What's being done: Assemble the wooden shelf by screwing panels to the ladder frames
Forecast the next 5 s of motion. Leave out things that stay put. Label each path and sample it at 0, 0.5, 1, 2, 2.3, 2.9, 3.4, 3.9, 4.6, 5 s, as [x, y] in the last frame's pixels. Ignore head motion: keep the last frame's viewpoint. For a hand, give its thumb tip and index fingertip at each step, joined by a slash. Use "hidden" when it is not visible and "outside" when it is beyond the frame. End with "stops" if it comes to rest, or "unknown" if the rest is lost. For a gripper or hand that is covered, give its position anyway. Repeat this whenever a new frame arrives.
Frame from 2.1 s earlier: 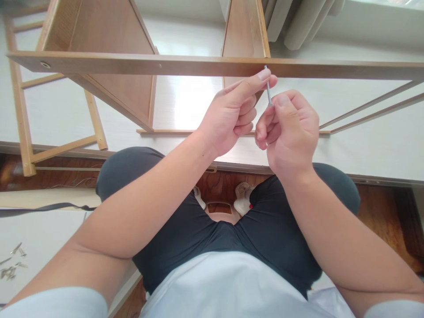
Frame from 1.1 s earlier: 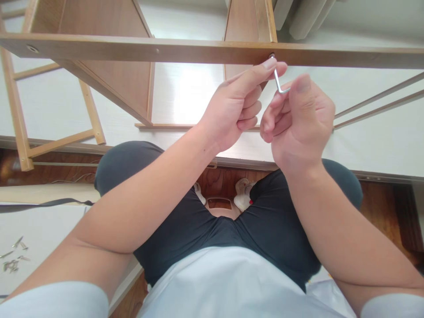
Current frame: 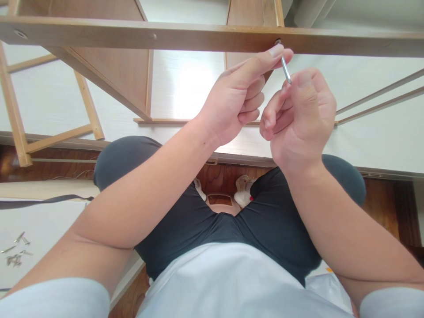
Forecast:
left hand: [256, 48]/[264, 54] [272, 53]/[271, 56] [245, 49]/[255, 71] [267, 55]/[262, 66] [264, 53]/[267, 60] [282, 51]/[284, 55] [285, 49]/[272, 65] unknown
right hand: [309, 61]/[290, 100] [306, 62]/[297, 97] [318, 58]/[284, 99] [300, 70]/[294, 101] [303, 67]/[290, 98] [295, 72]/[273, 98] [302, 61]/[263, 96] [287, 69]/[258, 101] [296, 78]/[283, 106] [296, 75]/[284, 99]

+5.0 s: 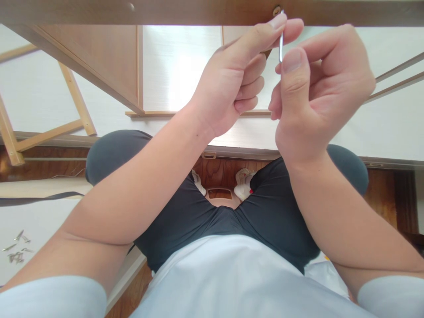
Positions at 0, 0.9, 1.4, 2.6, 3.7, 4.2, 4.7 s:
silver hex key: [282, 42] [281, 42] [282, 40] [273, 44] [275, 44] stops
left hand: [253, 30]/[267, 39] [288, 3]/[285, 41] [282, 3]/[286, 37] [277, 10]/[276, 46] [284, 2]/[274, 42] unknown
right hand: [297, 48]/[282, 80] [304, 47]/[283, 75] [301, 48]/[285, 71] [287, 50]/[280, 78] [292, 53]/[283, 79] [291, 51]/[282, 81] [290, 48]/[281, 81]

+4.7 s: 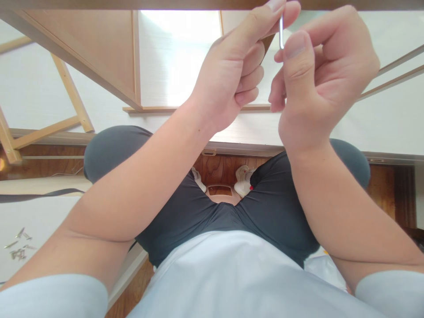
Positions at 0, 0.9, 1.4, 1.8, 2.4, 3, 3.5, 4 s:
silver hex key: [282, 31] [276, 36] [281, 32] [283, 35] [282, 39] [284, 38] [286, 38] [283, 44]
left hand: [289, 4]/[277, 21] outside/[267, 48] outside/[254, 41] outside/[254, 59] [281, 13]/[282, 31] [279, 12]/[287, 10] [294, 6]/[254, 54] [259, 14]/[283, 37]
right hand: [294, 33]/[284, 71] [281, 27]/[262, 71] outside/[271, 74] outside/[278, 80] [312, 7]/[286, 79] [284, 24]/[279, 64] [300, 18]/[302, 74] outside/[271, 72]

